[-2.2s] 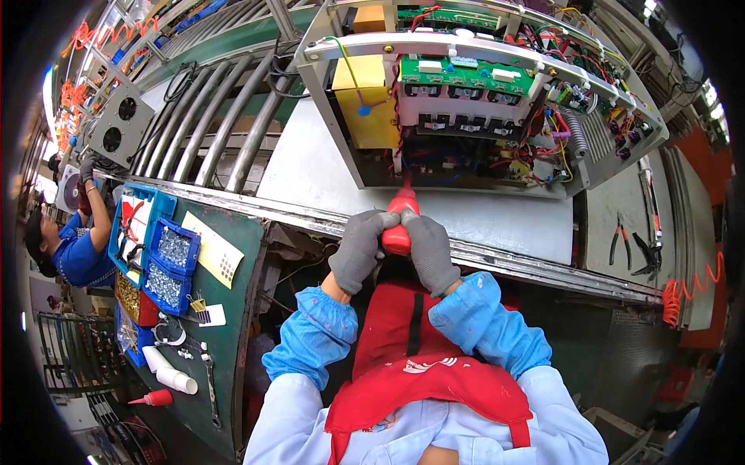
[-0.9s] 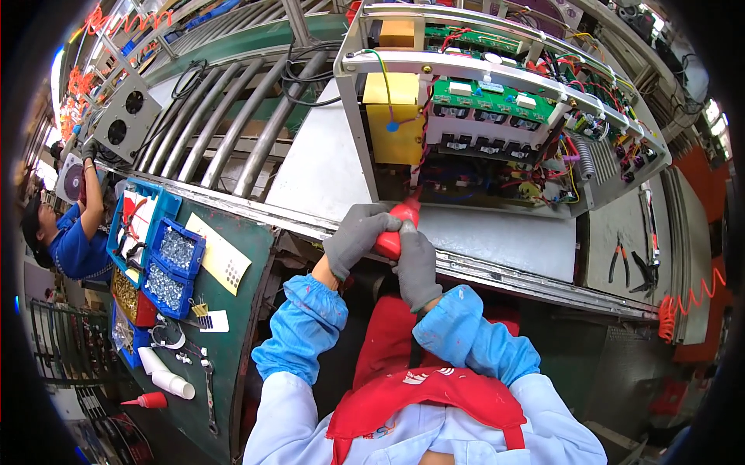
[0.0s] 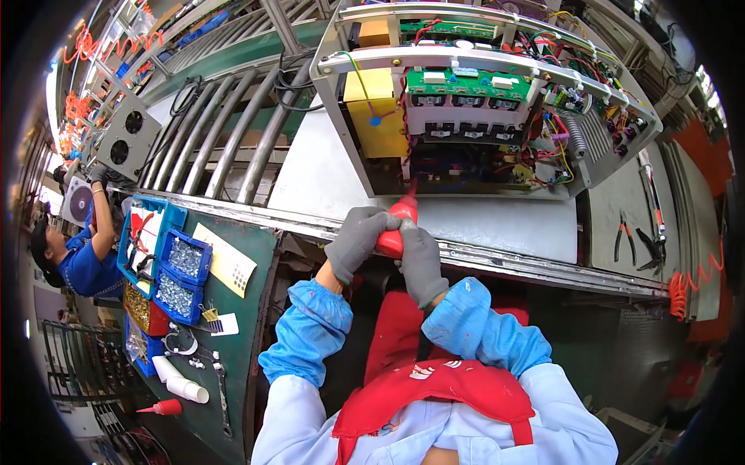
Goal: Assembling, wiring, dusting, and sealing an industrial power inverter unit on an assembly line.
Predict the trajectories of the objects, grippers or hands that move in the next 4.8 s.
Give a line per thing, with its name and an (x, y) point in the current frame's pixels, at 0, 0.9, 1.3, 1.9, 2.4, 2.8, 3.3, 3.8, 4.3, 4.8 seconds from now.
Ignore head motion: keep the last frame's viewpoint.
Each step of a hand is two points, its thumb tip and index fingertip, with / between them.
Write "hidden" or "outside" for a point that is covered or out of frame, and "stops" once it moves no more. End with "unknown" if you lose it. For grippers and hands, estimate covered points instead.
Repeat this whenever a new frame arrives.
red squeeze bottle with long nozzle: (398, 224) (404, 226) (404, 226) (434, 244) (449, 232) (454, 232) (474, 241) (524, 201) (514, 177) (511, 176)
left hand: (393, 219)/(396, 231) (397, 219)/(402, 231) (399, 218)/(404, 230) (429, 244)/(430, 258) (443, 228)/(444, 242) (448, 227)/(447, 244) (467, 245)/(470, 252) (440, 223)/(435, 213) (439, 228)/(439, 218) (443, 228)/(442, 219)
right hand: (407, 220)/(395, 236) (414, 220)/(401, 238) (414, 220)/(401, 242) (446, 240)/(435, 253) (458, 226)/(451, 245) (464, 227)/(455, 246) (484, 243)/(469, 250) (533, 218)/(541, 192) (526, 187)/(526, 163) (520, 187)/(525, 156)

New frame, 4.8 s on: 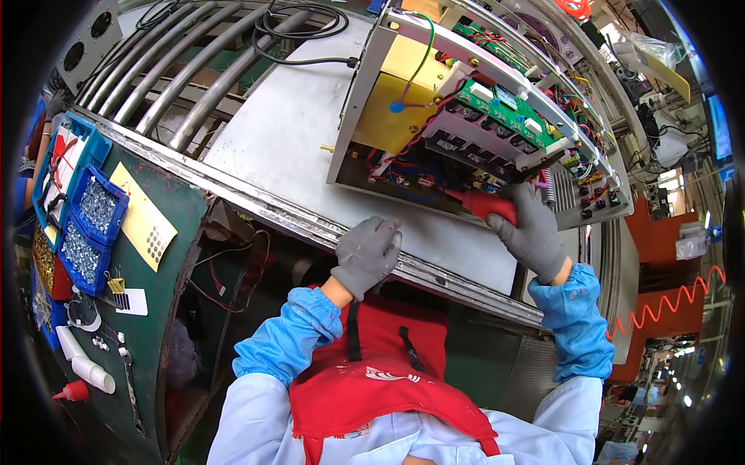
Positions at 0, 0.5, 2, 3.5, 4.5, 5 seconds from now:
red squeeze bottle with long nozzle: (484, 205) (477, 204) (491, 205) (473, 193) (483, 188) (477, 207)
left hand: (396, 235)/(397, 225) (394, 235)/(396, 224) (436, 228)/(441, 193) (397, 215)/(411, 184) stops
right hand: (491, 218)/(504, 191) (486, 214)/(497, 198) (493, 214)/(507, 195) (478, 202)/(490, 185) (484, 196)/(497, 181) (479, 215)/(492, 205)

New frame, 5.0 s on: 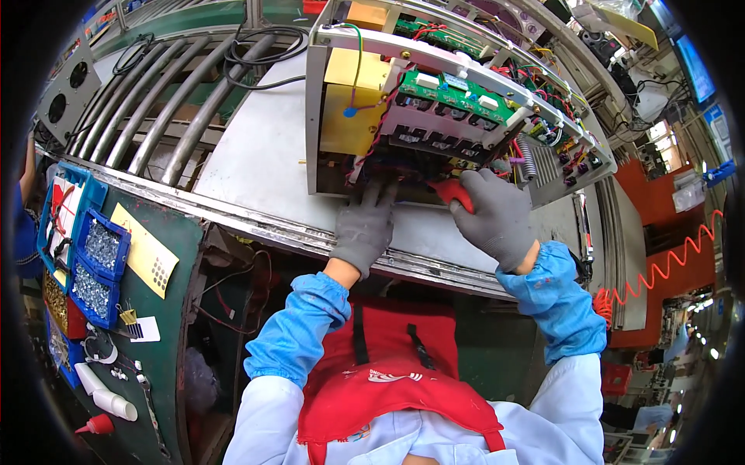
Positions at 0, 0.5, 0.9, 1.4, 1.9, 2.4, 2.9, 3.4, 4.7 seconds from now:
red squeeze bottle with long nozzle: (453, 193) (439, 189) (442, 181) (443, 181) (442, 179) (443, 173) (446, 181) (454, 195) (498, 232)
left hand: (386, 214)/(391, 183) (388, 214)/(394, 180) (399, 223)/(408, 201) (390, 207)/(370, 171) (389, 207)/(371, 173) (393, 211)/(381, 183) (394, 204)/(374, 164) (394, 211)/(377, 172) (374, 207)/(364, 168)
right hand: (457, 200)/(468, 188) (448, 195)/(452, 183) (451, 186)/(453, 171) (450, 187)/(452, 168) (449, 186)/(452, 170) (446, 175)/(450, 157) (449, 184)/(459, 171) (458, 205)/(467, 187) (497, 241)/(513, 228)

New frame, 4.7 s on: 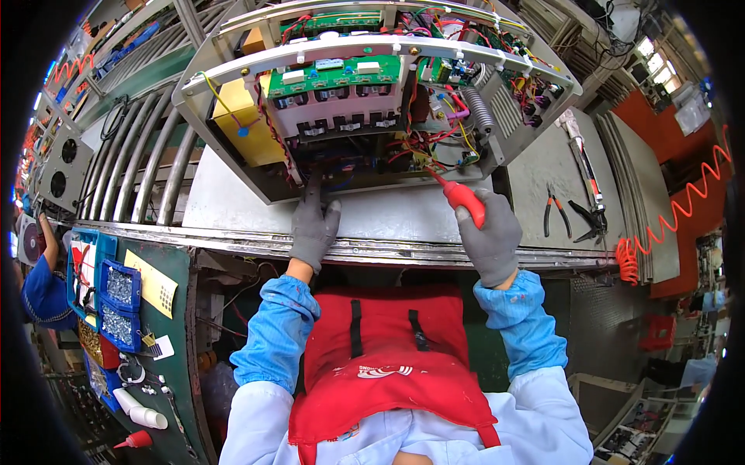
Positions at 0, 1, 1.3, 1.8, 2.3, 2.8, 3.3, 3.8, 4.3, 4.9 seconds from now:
red squeeze bottle with long nozzle: (461, 199) (445, 189) (427, 173) (412, 160) (414, 160) (413, 162) (428, 164) (423, 165) (393, 161) (388, 155)
left hand: (335, 202)/(315, 167) (341, 203)/(321, 171) (345, 204)/(325, 172) (349, 205)/(331, 173) (350, 205)/(332, 171) (350, 206)/(331, 171) (349, 206)/(332, 172) (346, 204)/(329, 174) (349, 205)/(333, 173) (359, 205)/(344, 179)
right hand: (463, 209)/(477, 191) (446, 200)/(460, 180) (429, 182)/(437, 158) (414, 165)/(422, 142) (417, 165)/(423, 142) (417, 170)/(422, 150) (432, 172)/(438, 148) (427, 174)/(434, 149) (403, 170)/(400, 145) (395, 159)/(392, 141)

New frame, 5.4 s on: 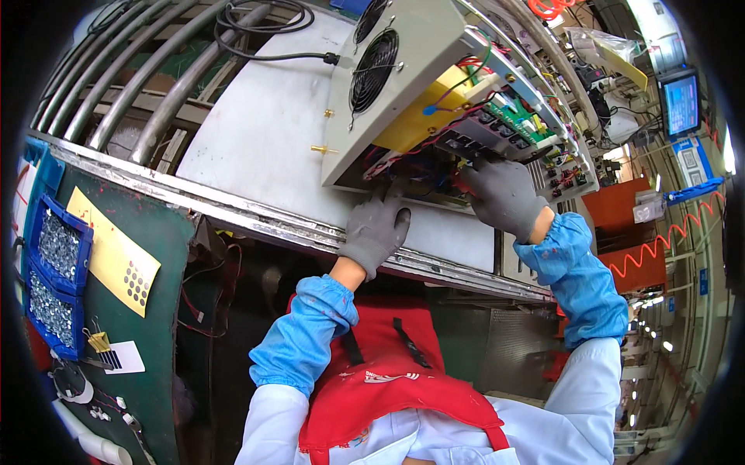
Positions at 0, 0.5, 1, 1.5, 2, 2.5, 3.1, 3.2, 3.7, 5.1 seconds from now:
red squeeze bottle with long nozzle: (463, 184) (525, 224) (521, 249) (534, 223) (533, 223) (533, 226) (529, 241) (542, 236) hidden hidden
left hand: (405, 211)/(398, 180) (402, 209)/(395, 176) (507, 263)/(491, 248) (515, 223)/(501, 219) (517, 226)/(500, 222) (520, 228)/(502, 223) (432, 280)/(424, 271) (405, 281)/(394, 269) (89, 350)/(82, 339) unknown
right hand: (477, 192)/(471, 181) (518, 235)/(527, 215) (510, 260)/(495, 250) (519, 225)/(501, 226) (518, 227)/(501, 227) (518, 227)/(503, 230) (522, 243)/(516, 239) (535, 232)/(530, 229) (524, 207)/(524, 205) (538, 217)/(538, 212)

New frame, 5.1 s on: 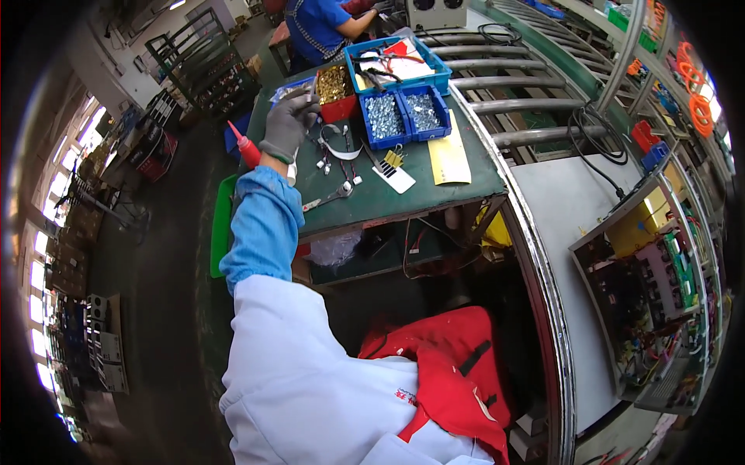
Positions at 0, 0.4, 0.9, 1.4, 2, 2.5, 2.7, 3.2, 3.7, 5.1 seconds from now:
twisted red, blue and black wire harness with white connectors: hidden (556, 146) (635, 407) (653, 396) (672, 372) (690, 365) (688, 365) (692, 360) stops
left hand: (304, 97)/(309, 92) (539, 167)/(555, 157) (625, 364)/(627, 374) (656, 358)/(652, 359) (664, 354)/(657, 357) (657, 348)/(653, 349) (654, 348)/(651, 347) (653, 344)/(652, 344) (653, 345)/(651, 345) (680, 337)/(690, 328)
right hand: (633, 446)/(637, 446) (596, 390)/(600, 378) (636, 387)/(647, 366) (654, 379)/(656, 364) (662, 370)/(663, 357) (688, 346)/(691, 340) (687, 344)/(689, 340) stops

